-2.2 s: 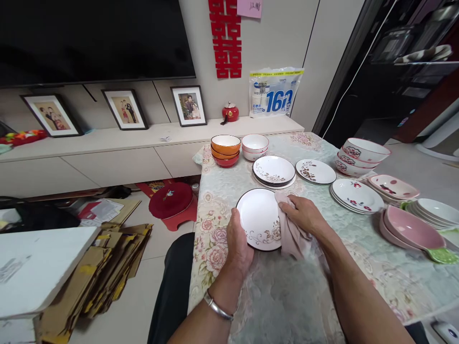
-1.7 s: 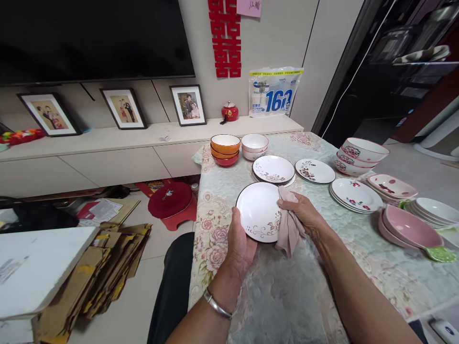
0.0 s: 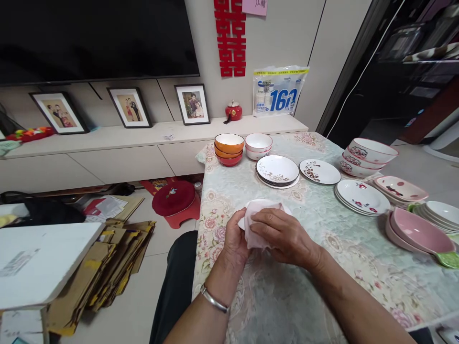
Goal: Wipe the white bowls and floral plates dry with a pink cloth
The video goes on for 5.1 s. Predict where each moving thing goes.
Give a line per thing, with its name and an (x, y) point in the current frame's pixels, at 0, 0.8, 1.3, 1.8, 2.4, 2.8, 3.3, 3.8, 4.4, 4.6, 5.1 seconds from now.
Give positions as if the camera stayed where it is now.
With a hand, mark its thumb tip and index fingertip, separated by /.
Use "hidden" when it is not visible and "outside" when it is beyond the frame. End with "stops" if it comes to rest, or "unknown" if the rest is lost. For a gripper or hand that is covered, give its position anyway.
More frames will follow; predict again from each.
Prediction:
white floral plate with dark rim: (265, 218) (270, 229) (277, 233) (280, 238) (276, 229) (280, 232) (282, 236) (277, 224) (284, 232) (284, 234) (286, 237)
pink cloth: (260, 224) (277, 238) (289, 229) (284, 238) (285, 232) (290, 231) (285, 240) (289, 228) (293, 231) (285, 240) (297, 231)
left hand: (249, 209)/(256, 212) (273, 229)/(268, 208) (276, 236)/(274, 211) (276, 237)/(275, 215) (279, 231)/(270, 206) (278, 235)/(271, 208) (279, 236)/(274, 211) (274, 225)/(265, 205) (280, 231)/(272, 212) stops
right hand: (265, 237)/(249, 230) (267, 209)/(259, 202) (281, 199)/(276, 200) (267, 209)/(259, 205) (273, 204)/(267, 200) (276, 202)/(270, 199) (268, 212)/(259, 206) (285, 197)/(282, 193) (281, 199)/(275, 196) (270, 210)/(262, 206) (283, 200)/(278, 199)

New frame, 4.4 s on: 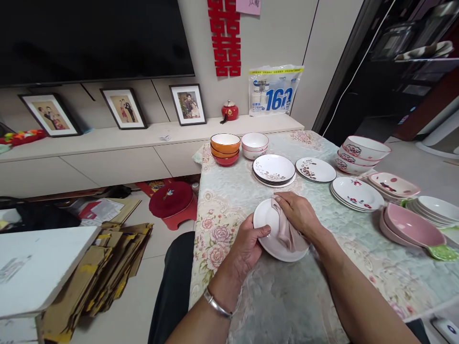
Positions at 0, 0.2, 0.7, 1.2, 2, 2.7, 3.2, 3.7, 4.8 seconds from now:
pink cloth: (289, 228) (281, 238) (293, 229) (285, 231) (280, 244) (290, 230) (288, 234) (284, 238) (280, 244)
left hand: (276, 230)/(268, 210) (275, 230)/(268, 212) (276, 230)/(271, 211) (275, 224)/(268, 206) (278, 228)/(271, 212) (278, 229)/(270, 210) (281, 233)/(274, 211) (281, 233)/(275, 214) (283, 232)/(277, 219)
right hand: (277, 198)/(272, 195) (266, 209)/(258, 205) (279, 198)/(274, 197) (273, 201)/(267, 197) (262, 212)/(255, 212) (281, 198)/(276, 199) (273, 201)/(267, 200) (267, 207)/(260, 203) (263, 214)/(256, 210)

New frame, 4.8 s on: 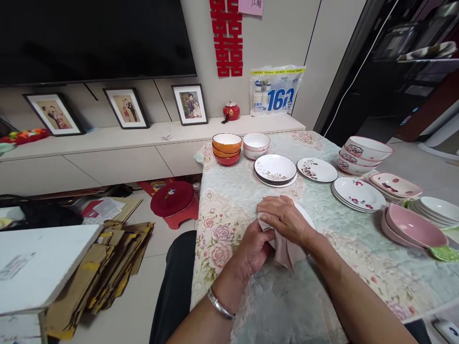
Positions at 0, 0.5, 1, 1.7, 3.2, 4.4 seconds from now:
white floral plate with dark rim: (287, 229) (280, 224) (279, 231) (284, 235) (286, 234) (273, 209)
pink cloth: (281, 244) (296, 228) (285, 239) (282, 244) (282, 243) (291, 223)
left hand: (285, 231)/(278, 219) (277, 225)/(268, 207) (280, 227)/(270, 207) (283, 231)/(275, 211) (283, 231)/(275, 216) (256, 208)/(253, 196)
right hand: (264, 213)/(257, 209) (288, 196)/(283, 201) (268, 206)/(262, 200) (265, 209)/(257, 206) (266, 208)/(260, 204) (297, 204)/(294, 205)

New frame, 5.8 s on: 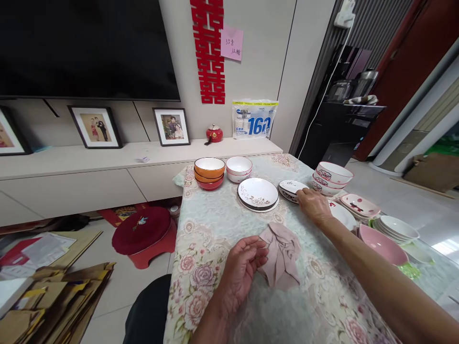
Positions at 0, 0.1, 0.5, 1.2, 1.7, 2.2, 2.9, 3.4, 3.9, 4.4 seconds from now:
pink cloth: (280, 254) (280, 254) (280, 254) (280, 254) (280, 254) (280, 254) (269, 268) (273, 236) (239, 245) (258, 234)
white floral plate with dark rim: (258, 192) (258, 192) (258, 192) (257, 191) (258, 192) (258, 193) (243, 236) (255, 244) (262, 251) (260, 249)
left hand: (260, 248)/(259, 239) (260, 248)/(259, 239) (261, 250)/(259, 240) (261, 250)/(260, 241) (261, 250)/(260, 241) (250, 238)/(255, 235) (239, 256)/(229, 224) (248, 262)/(243, 228) (253, 266)/(252, 240) (255, 267)/(249, 229)
right hand: (300, 198)/(300, 199) (299, 200)/(299, 201) (296, 204)/(295, 205) (270, 206)/(267, 201) (266, 208)/(263, 209) (268, 210)/(263, 209) (270, 252)/(267, 233) (279, 227)/(276, 222) (245, 236)/(239, 230) (263, 227)/(259, 221)

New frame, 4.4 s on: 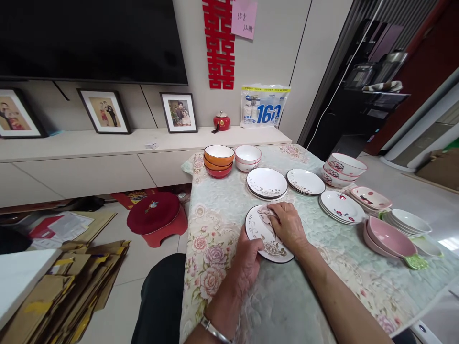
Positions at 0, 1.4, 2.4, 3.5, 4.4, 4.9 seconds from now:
pink cloth: (269, 220) (276, 220) (281, 225) (268, 240) (276, 228) (280, 226)
white floral plate with dark rim: (270, 233) (279, 230) (279, 231) (293, 246) (287, 243) (293, 249)
left hand: (265, 249)/(259, 215) (267, 247)/(262, 219) (269, 247)/(261, 219) (275, 260)/(277, 239) (275, 258)/(270, 225) (276, 261)/(275, 226)
right hand: (272, 214)/(267, 208) (281, 216)/(277, 211) (285, 219)/(281, 214) (268, 235)/(258, 229) (276, 219)/(272, 215) (281, 220)/(275, 215)

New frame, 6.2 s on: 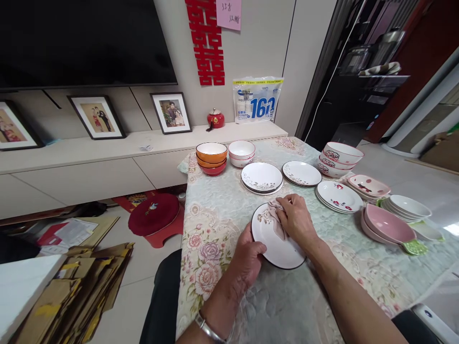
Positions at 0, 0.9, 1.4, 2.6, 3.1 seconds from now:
pink cloth: (277, 216) (257, 232) (277, 218) (265, 235) (260, 234)
white floral plate with dark rim: (279, 235) (285, 244) (276, 233) (284, 241) (284, 241)
left hand: (268, 251)/(267, 218) (270, 255)/(272, 235) (265, 244)/(262, 216) (271, 254)/(272, 225) (272, 255)/(272, 230)
right hand: (278, 208)/(275, 203) (261, 224)/(249, 216) (281, 209)/(277, 204) (266, 228)/(255, 221) (259, 224)/(251, 217)

